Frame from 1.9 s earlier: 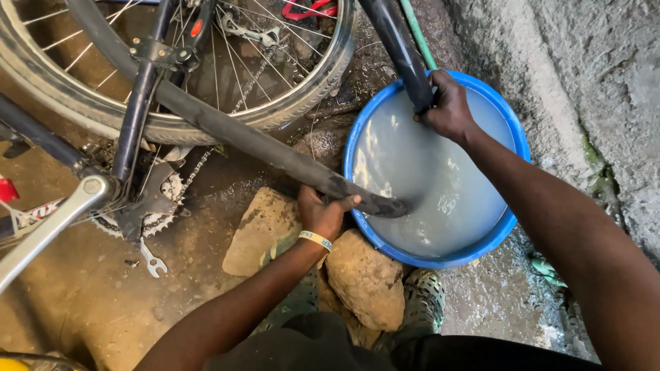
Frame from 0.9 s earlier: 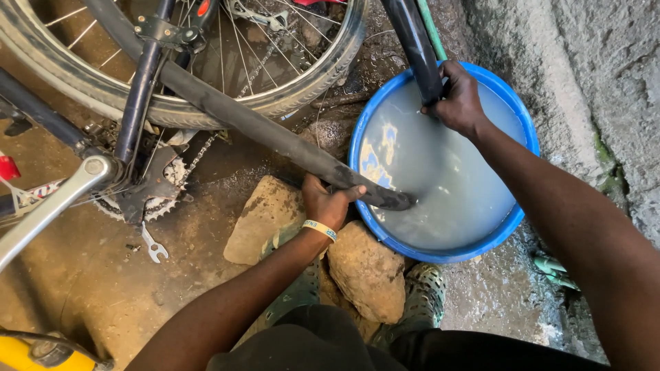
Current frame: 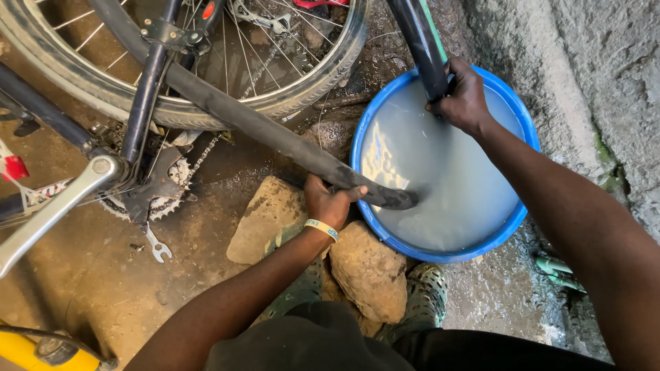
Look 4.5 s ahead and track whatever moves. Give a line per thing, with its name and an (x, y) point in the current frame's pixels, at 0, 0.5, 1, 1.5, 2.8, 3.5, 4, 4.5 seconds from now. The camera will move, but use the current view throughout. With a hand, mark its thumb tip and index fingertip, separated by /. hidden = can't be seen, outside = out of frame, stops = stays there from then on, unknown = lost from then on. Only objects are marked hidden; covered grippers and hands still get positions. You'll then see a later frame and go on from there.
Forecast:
black bicycle inner tube: (303, 154) (302, 154) (303, 154) (303, 153) (360, 160) (340, 166) (311, 98) (322, 124)
left hand: (365, 188)/(336, 176) (365, 189)/(336, 177) (364, 189)/(334, 177) (365, 189)/(336, 174) (245, 100)/(240, 119) (135, 14)/outside (145, 47)/(102, 31) outside
right hand: (430, 110)/(445, 81) (428, 110)/(445, 84) (430, 110)/(445, 83) (429, 108)/(447, 79) (476, 66)/(474, 76) (464, 98)/(437, 98) (333, 88)/(346, 80) (350, 115)/(359, 109)

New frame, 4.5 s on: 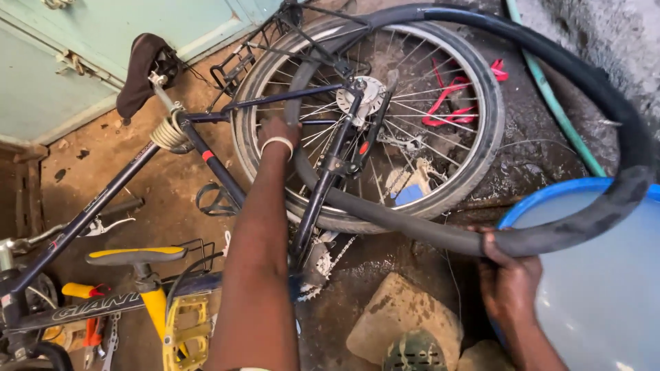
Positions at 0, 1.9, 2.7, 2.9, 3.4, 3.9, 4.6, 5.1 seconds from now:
black bicycle inner tube: (454, 239) (513, 268) outside outside outside outside (458, 265) (448, 255)
left hand: (303, 129)/(279, 122) (355, 193)/(363, 189) unknown
right hand: (488, 239)/(496, 232) outside/(648, 219) outside outside/(656, 168) (602, 144)/(619, 138) (597, 198)/(600, 160) (638, 197)/(623, 171) (619, 214)/(608, 182)

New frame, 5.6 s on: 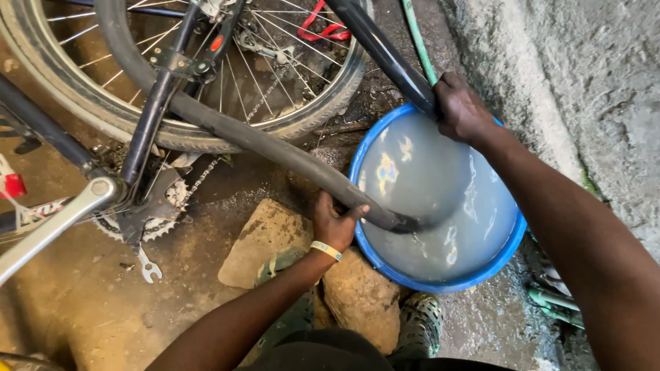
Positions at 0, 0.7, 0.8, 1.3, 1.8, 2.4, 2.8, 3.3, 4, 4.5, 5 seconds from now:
black bicycle inner tube: (315, 171) (313, 163) (312, 163) (313, 162) (313, 161) (312, 161) (311, 160) (313, 161) (312, 160) (378, 235) (395, 254)
left hand: (368, 209)/(347, 194) (371, 203)/(346, 182) (372, 202)/(346, 182) (372, 203)/(346, 182) (367, 202)/(347, 190) (368, 204)/(346, 189) (367, 203)/(345, 189) (367, 201)/(345, 185) (366, 202)/(344, 187) (364, 231)/(343, 212) (302, 202)/(288, 191)
right hand: (440, 124)/(436, 96) (432, 123)/(428, 102) (432, 121)/(428, 101) (432, 123)/(427, 102) (430, 126)/(426, 99) (429, 126)/(426, 98) (430, 125)/(426, 97) (431, 124)/(426, 97) (432, 121)/(426, 95) (485, 60)/(485, 23) (485, 75)/(487, 70)

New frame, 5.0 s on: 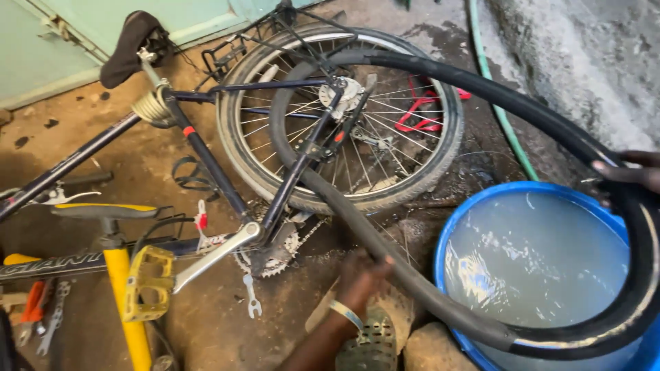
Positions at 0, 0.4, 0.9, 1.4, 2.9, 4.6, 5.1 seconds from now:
black bicycle inner tube: (485, 332) (471, 255) (438, 301) (460, 249) (420, 274) (451, 238) (455, 198)
left hand: (392, 261)/(380, 250) (298, 141)/(283, 135) (285, 124)/(265, 115) (289, 154)/(270, 146) (277, 122)/(259, 120) (369, 208)/(363, 186) (412, 201)/(398, 177)
right hand: (582, 163)/(585, 158) (570, 163)/(564, 160) (512, 207)/(530, 177) (573, 130)/(587, 121) (548, 211)/(547, 207) unknown

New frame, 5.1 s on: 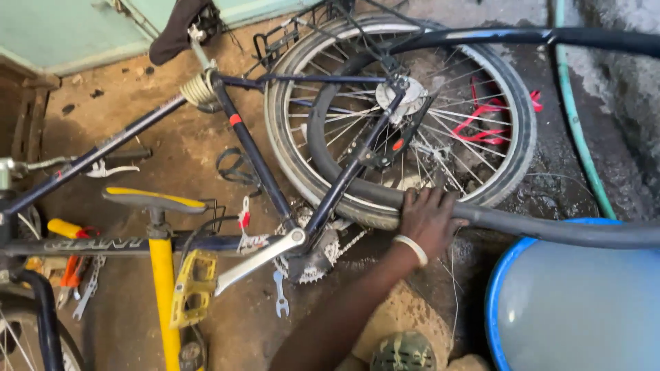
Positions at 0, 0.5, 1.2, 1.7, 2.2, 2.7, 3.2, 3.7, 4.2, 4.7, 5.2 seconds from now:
black bicycle inner tube: (516, 225) (457, 300) (552, 284) (513, 367) outside outside (528, 346) (469, 297) (455, 263) (466, 272) (469, 266)
left hand: (463, 220)/(450, 192) (405, 229)/(388, 196) (485, 236)/(455, 206) (457, 309)/(450, 293) (371, 317)/(369, 310) outside/(466, 332) (506, 338)/(489, 304) (506, 337)/(480, 300) (503, 314)/(485, 286) (528, 326)/(492, 280) (521, 317)/(498, 284)

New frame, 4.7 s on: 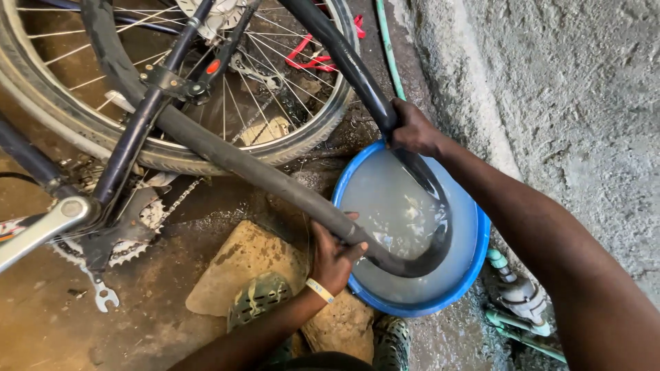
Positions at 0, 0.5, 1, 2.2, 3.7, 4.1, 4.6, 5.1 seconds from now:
black bicycle inner tube: (315, 206) (317, 200) (304, 193) (305, 198) (307, 198) (306, 197) (319, 232) (281, 235)
left hand: (365, 242)/(336, 209) (361, 235)/(341, 211) (348, 232)/(334, 217) (349, 232)/(327, 209) (349, 234)/(325, 208) (351, 233)/(331, 214) (367, 268)/(317, 233) (235, 177)/(207, 173)
right hand: (384, 146)/(384, 118) (381, 148)/(384, 121) (374, 159)/(369, 131) (371, 159)/(360, 120) (370, 161)/(361, 119) (369, 158)/(363, 126) (403, 117)/(406, 90) (420, 134)/(425, 133)

